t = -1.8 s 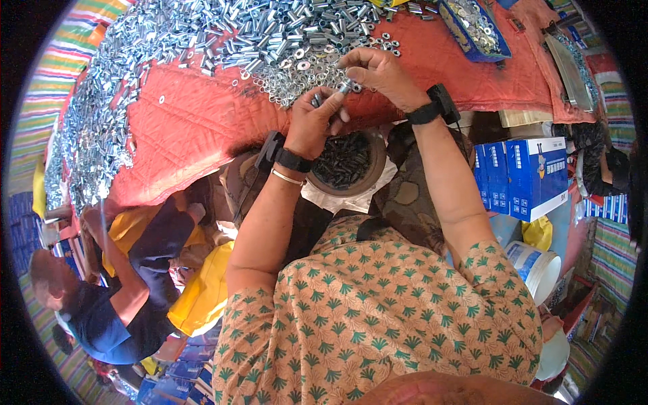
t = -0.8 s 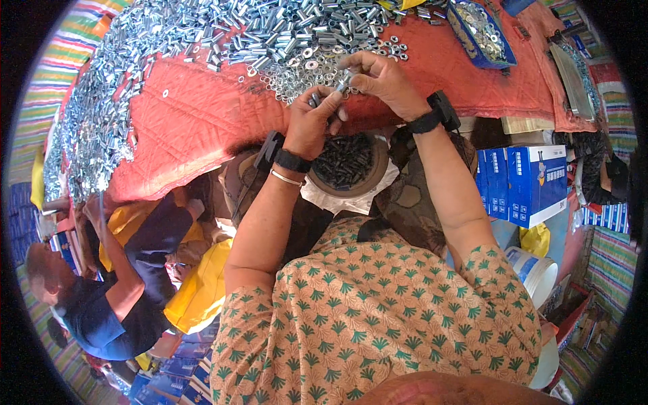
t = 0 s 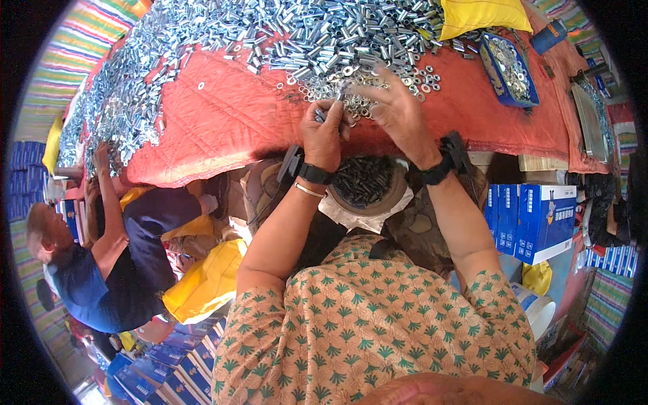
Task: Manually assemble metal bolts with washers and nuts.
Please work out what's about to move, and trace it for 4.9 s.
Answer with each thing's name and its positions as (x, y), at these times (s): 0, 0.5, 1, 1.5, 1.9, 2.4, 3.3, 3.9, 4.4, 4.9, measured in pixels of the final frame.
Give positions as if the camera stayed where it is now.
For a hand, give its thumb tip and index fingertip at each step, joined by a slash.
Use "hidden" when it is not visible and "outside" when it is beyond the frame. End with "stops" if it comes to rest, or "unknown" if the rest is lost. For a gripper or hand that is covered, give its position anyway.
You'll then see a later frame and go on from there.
silver expansion bolt: hidden hidden (325, 99) (343, 97) (345, 98) (344, 92) (316, 85) (334, 86) (345, 89) (345, 88)
silver metal sleeve: hidden hidden (355, 65) (352, 77) (351, 85) (348, 88) hidden hidden hidden hidden
left hand: (339, 102)/(339, 105) (335, 104)/(343, 101) (329, 97)/(336, 85) (340, 101)/(346, 100) (343, 101)/(347, 97) (338, 95)/(344, 96) (314, 87)/(325, 92) (332, 96)/(334, 100) (340, 96)/(344, 100) (343, 95)/(345, 96)
right hand: (377, 97)/(378, 68) (347, 74)/(330, 58) (356, 68)/(356, 64) (357, 79)/(351, 70) (355, 84)/(351, 77) (352, 97)/(349, 87) (372, 72)/(370, 65) (366, 73)/(363, 67) (354, 80)/(354, 77) (354, 80)/(356, 75)

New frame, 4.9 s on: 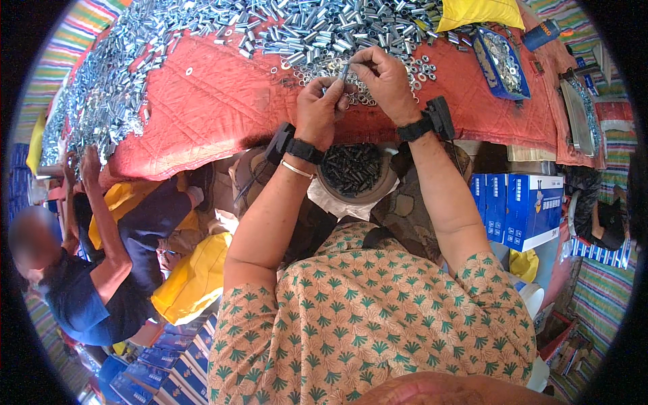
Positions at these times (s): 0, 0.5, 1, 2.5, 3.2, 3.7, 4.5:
silver expansion bolt: (344, 74) (355, 77) (351, 80) (369, 86) (367, 86) (323, 76) hidden
left hand: (342, 81)/(343, 82) (351, 86)/(353, 89) (347, 85)/(349, 87) (363, 93)/(361, 94) (364, 95)/(362, 94) (325, 77)/(323, 78) (350, 87)/(354, 86)
right hand: (354, 66)/(355, 61) (364, 64)/(363, 58) (360, 72)/(357, 69) (378, 82)/(372, 70) (372, 81)/(375, 78) (366, 89)/(357, 58) (371, 53)/(366, 41)

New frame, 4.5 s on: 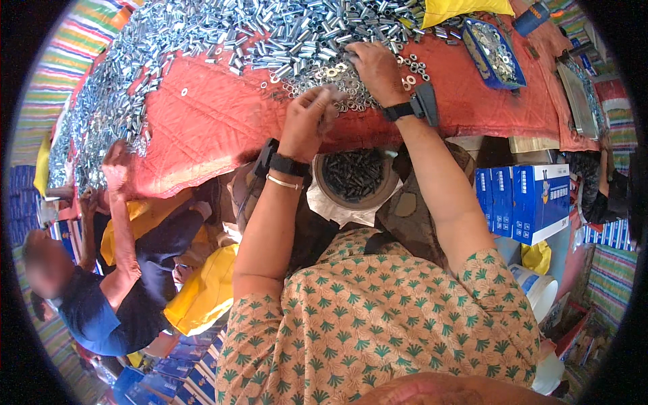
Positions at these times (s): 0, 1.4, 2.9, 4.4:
silver expansion bolt: (330, 94) (339, 92) (322, 79) (344, 81)
silver metal sleeve: (349, 55) (346, 77) hidden hidden
left hand: (337, 95)/(342, 93) (337, 101)/(341, 94) (322, 87)/(331, 86) (341, 90)/(346, 88)
right hand: (357, 57)/(351, 46) (353, 73)/(349, 68) (334, 79)/(333, 71) (388, 63)/(388, 52)

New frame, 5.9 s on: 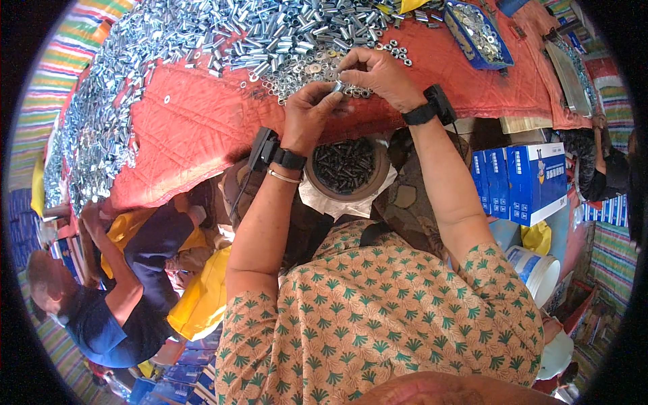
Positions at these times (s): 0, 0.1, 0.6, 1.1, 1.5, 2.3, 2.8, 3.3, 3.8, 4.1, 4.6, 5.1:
silver expansion bolt: (337, 87) (340, 88) (332, 84) (300, 82) (308, 91) hidden hidden hidden hidden hidden hidden hidden
handful of silver bolts: hidden hidden hidden hidden hidden hidden (255, 36) (263, 36) (240, 32) (257, 37) (242, 31) (250, 32)
silver metal sleeve: hidden hidden hidden hidden hidden (372, 37) (346, 37) (347, 37) (349, 35) (352, 38) (343, 33) (339, 32)
left hand: (339, 96)/(340, 90) (339, 95)/(341, 89) (332, 90)/(336, 86) (301, 85)/(302, 81) (303, 96)/(303, 89) (259, 46)/(253, 44) (265, 32)/(250, 31) (270, 34)/(254, 43) (248, 33)/(242, 35) (264, 34)/(246, 39) (247, 20)/(247, 27) (257, 26)/(256, 28)
right hand: (340, 78)/(343, 72) (339, 77)/(341, 71) (332, 73)/(337, 63) (334, 71)/(334, 45) (363, 49)/(368, 33) (362, 41)/(369, 29) (342, 42)/(347, 28) (337, 42)/(342, 29) (338, 41)/(343, 28) (343, 42)/(348, 30) (335, 41)/(340, 28) (335, 39)/(340, 28)

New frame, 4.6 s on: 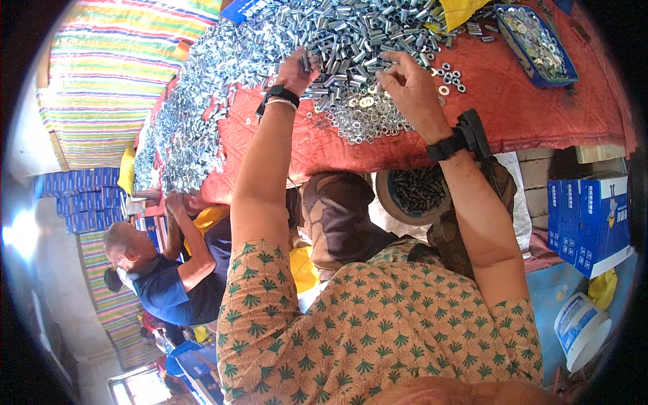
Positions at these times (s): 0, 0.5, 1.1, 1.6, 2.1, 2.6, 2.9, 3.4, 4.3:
handful of silver bolts: (306, 62) (315, 61) (306, 71) (319, 74) (277, 108) (263, 140) (282, 128) (298, 124) (305, 98)
silver metal sleeve: (387, 65) (384, 64) (375, 65) (373, 67) (368, 70) (361, 79) stops
left hand: (309, 52)/(310, 57) (320, 55)/(319, 57) (315, 76)/(310, 68) (324, 80)/(324, 67) (285, 108)/(283, 99) (274, 137)/(269, 136) (289, 125)/(283, 136) (300, 125)/(301, 114) (310, 102)/(304, 96)
right hand: (379, 76)/(384, 60) (379, 73)/(385, 59) (370, 74)/(374, 60) (367, 78)/(372, 63) (363, 81)/(368, 65) (360, 86)/(364, 70) stops

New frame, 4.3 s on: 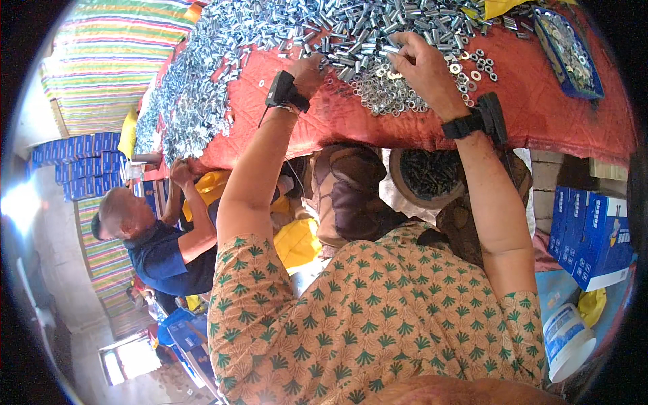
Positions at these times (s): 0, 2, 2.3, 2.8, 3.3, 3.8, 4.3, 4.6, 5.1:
handful of silver bolts: (322, 65) (307, 61) (298, 60) (329, 60) hidden hidden hidden hidden hidden
silver metal sleeve: (391, 50) (397, 37) (415, 27) (472, 12) hidden hidden hidden hidden hidden
left hand: (328, 69)/(322, 63) (318, 55)/(321, 49) (311, 60)/(310, 54) (343, 61)/(335, 62) (441, 20)/(432, 21) (428, 33)/(416, 31) (330, 135)/(331, 128) (333, 126)/(329, 120) (340, 151)/(337, 147)
right hand: (390, 57)/(395, 41) (394, 46)/(399, 33) (409, 34)/(412, 23) (473, 17)/(471, 10) (494, 40)/(496, 25) (452, 35)/(454, 22) (472, 56)/(475, 39) (470, 55)/(472, 39) (488, 81)/(490, 59)

